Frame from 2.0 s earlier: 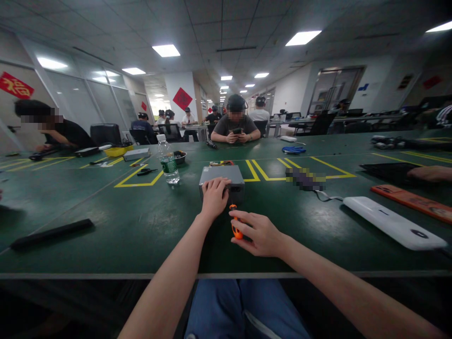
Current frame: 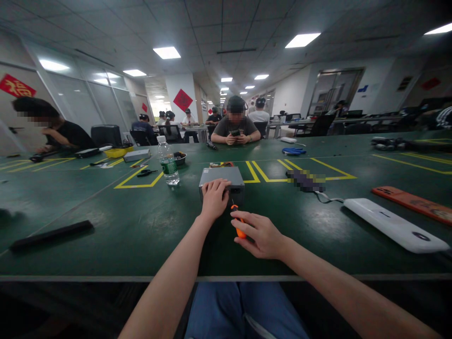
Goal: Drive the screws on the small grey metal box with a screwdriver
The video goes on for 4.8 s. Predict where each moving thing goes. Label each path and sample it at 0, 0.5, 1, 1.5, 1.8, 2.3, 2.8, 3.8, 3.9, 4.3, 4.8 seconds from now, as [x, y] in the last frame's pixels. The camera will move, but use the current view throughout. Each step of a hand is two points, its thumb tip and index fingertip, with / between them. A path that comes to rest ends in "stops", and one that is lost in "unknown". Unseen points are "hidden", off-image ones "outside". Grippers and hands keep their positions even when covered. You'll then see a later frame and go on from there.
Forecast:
orange and black screwdriver: [237, 218] [238, 220] [249, 217] [254, 217] [249, 216] [249, 219] [252, 221] stops
right hand: [237, 239]/[231, 226] [237, 240]/[235, 225] [247, 228]/[247, 221] [250, 228]/[250, 220] [249, 231]/[246, 218] [246, 236]/[246, 227] [254, 238]/[250, 228] [252, 235]/[250, 225] [250, 237]/[251, 227] [251, 236]/[245, 222] [251, 234]/[247, 222]

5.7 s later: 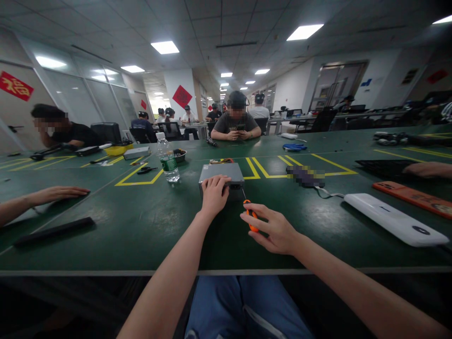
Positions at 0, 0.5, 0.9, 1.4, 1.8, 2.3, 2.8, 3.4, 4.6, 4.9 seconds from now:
orange and black screwdriver: [251, 215] [249, 215] [250, 214] [248, 215] [249, 215] [249, 215] [251, 213] [251, 216] [242, 216] [242, 217]

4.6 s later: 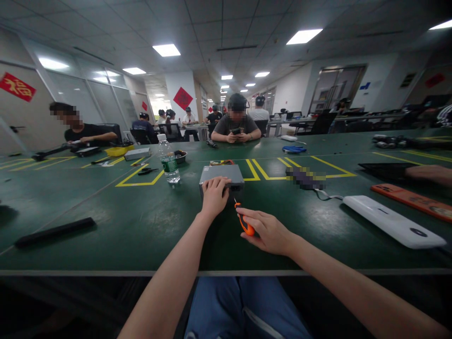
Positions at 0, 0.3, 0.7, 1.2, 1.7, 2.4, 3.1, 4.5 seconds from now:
right hand: [243, 235]/[241, 223] [243, 236]/[240, 224] [241, 236]/[237, 225] [237, 231]/[235, 218] [236, 234]/[231, 220] [235, 235]/[230, 222] [237, 234]/[232, 216] [235, 233]/[233, 220]

